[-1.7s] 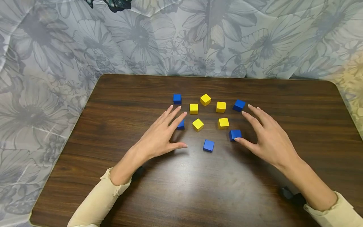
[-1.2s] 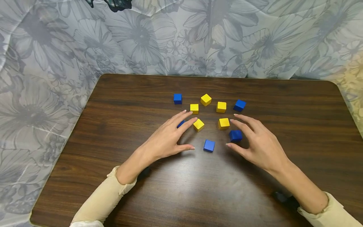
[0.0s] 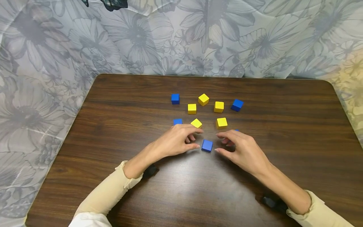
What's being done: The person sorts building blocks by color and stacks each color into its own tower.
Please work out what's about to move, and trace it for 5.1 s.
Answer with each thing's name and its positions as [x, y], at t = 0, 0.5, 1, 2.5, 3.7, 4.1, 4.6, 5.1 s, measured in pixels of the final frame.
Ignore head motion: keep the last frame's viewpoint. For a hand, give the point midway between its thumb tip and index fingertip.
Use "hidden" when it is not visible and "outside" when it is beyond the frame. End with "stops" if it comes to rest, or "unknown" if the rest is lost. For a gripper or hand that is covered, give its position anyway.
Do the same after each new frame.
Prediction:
blue cube block: [207, 146] [207, 146] [207, 146] [201, 144] [187, 142] [183, 142] [178, 141] [173, 141]
left hand: [206, 141] [210, 144] [210, 145] [203, 145] [189, 142] [185, 143] [180, 142] [174, 142]
right hand: [222, 144] [219, 146] [216, 149] [209, 147] [196, 144] [191, 144] [187, 144] [181, 143]

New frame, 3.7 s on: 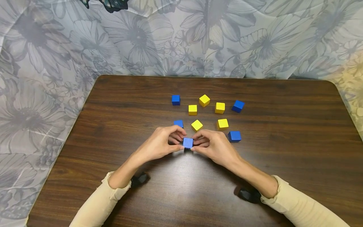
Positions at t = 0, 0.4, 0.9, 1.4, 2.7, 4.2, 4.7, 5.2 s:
blue cube block: [188, 144] [183, 143] [178, 143] [173, 143] [166, 142] stops
left hand: [190, 143] [185, 144] [180, 144] [175, 143] [167, 142] stops
right hand: [196, 145] [192, 146] [187, 145] [182, 145] [174, 144] [173, 142] [179, 131] [182, 124]

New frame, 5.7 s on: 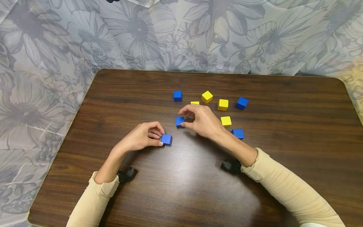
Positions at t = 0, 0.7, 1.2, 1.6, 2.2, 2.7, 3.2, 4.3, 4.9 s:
blue cube block: [180, 122] [180, 122] [180, 122] [180, 121] [180, 120] [179, 120] [181, 120] [180, 131] [180, 135]
right hand: [185, 120] [187, 120] [187, 121] [187, 121] [187, 121] [187, 121] [188, 121] [188, 132] [187, 136]

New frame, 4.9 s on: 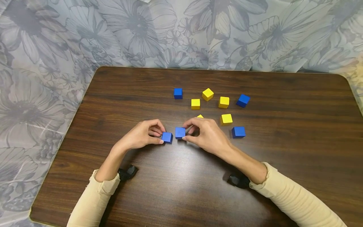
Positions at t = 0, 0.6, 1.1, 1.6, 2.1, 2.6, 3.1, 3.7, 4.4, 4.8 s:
right hand: [188, 134] [186, 139] [184, 140] [183, 140] [183, 140] [183, 140] [183, 138] [187, 132] [199, 128] [209, 122]

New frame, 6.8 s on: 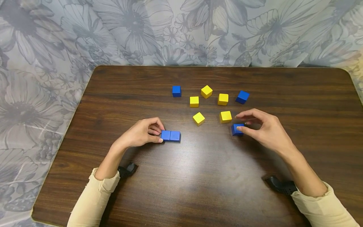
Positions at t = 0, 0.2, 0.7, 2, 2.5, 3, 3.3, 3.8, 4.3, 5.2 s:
blue cube block: [238, 129] [238, 129] [237, 129] [228, 126] [215, 123] [200, 120] [189, 121] [181, 123] [173, 126] [166, 130]
right hand: [243, 123] [243, 126] [243, 128] [234, 127] [221, 124] [206, 121] [196, 123] [187, 124] [179, 128] [173, 133]

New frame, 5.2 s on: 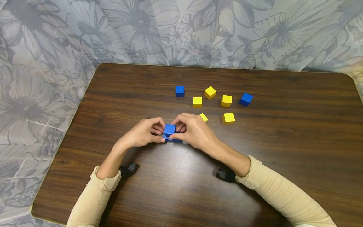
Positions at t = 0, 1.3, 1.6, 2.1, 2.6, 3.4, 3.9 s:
right hand: [176, 133] [174, 136] [174, 136] [174, 135] [178, 131] [195, 117] [208, 107]

